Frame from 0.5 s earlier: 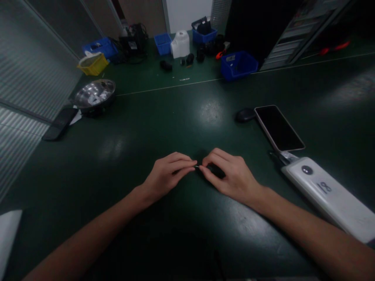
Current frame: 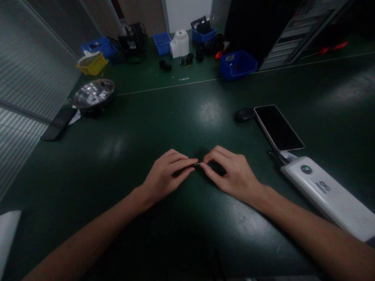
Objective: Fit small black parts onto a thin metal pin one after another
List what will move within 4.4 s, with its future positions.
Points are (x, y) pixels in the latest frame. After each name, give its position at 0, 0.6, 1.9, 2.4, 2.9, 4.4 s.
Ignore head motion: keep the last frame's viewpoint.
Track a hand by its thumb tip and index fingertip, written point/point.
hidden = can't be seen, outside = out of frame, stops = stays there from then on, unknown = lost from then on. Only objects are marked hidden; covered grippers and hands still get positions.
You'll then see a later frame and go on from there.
small black part: (196, 165) (188, 162) hidden hidden hidden (192, 164)
left hand: (191, 170)/(200, 161) (182, 158)/(189, 154) unknown

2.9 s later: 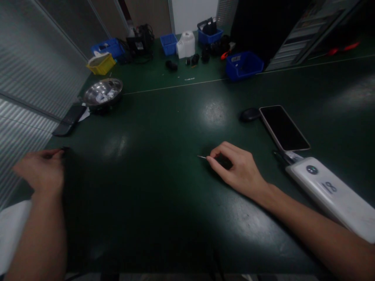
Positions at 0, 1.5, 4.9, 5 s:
small black part: hidden (197, 161) hidden (81, 144)

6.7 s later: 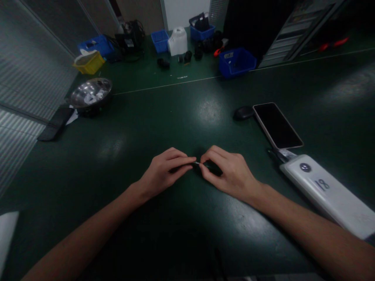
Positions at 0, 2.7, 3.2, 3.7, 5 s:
small black part: (195, 165) hidden (54, 161) hidden (191, 161)
right hand: (202, 166)/(202, 164) (208, 159)/(209, 158) (208, 159)/(209, 158) (208, 160)/(209, 159) (204, 166)/(204, 163)

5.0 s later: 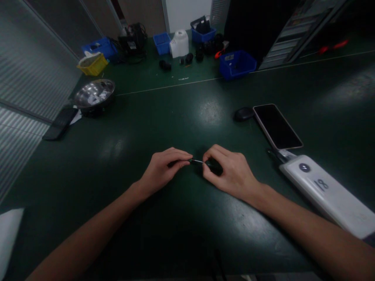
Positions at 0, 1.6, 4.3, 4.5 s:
small black part: (192, 161) (197, 161) (84, 147) (160, 152)
left hand: (188, 165)/(194, 158) (191, 168)/(199, 159) (83, 152)/(78, 150) (154, 160)/(153, 155)

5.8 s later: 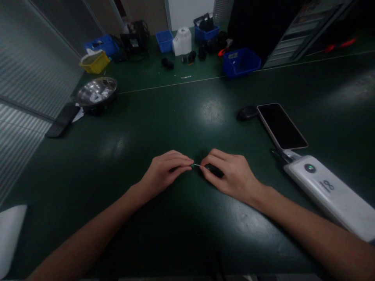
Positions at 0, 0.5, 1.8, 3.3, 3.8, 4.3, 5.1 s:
black-handled tool with thin metal pin: (212, 169) (211, 170) (212, 166) (214, 161) stops
small black part: (194, 166) (194, 167) (193, 162) (67, 152) hidden hidden (59, 153)
left hand: (189, 170)/(195, 163) (189, 172)/(195, 167) (184, 169)/(195, 157) (68, 151)/(63, 148) unknown
right hand: (203, 169)/(202, 168) (204, 170)/(202, 170) (206, 165)/(205, 165) (208, 160)/(208, 159) stops

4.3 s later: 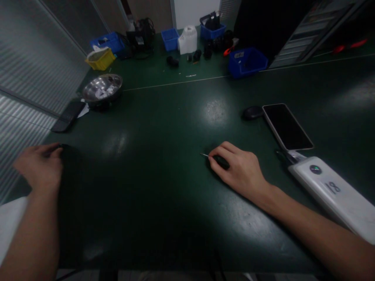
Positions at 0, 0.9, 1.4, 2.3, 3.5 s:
small black part: hidden (65, 147) (95, 136) (199, 155) (202, 155)

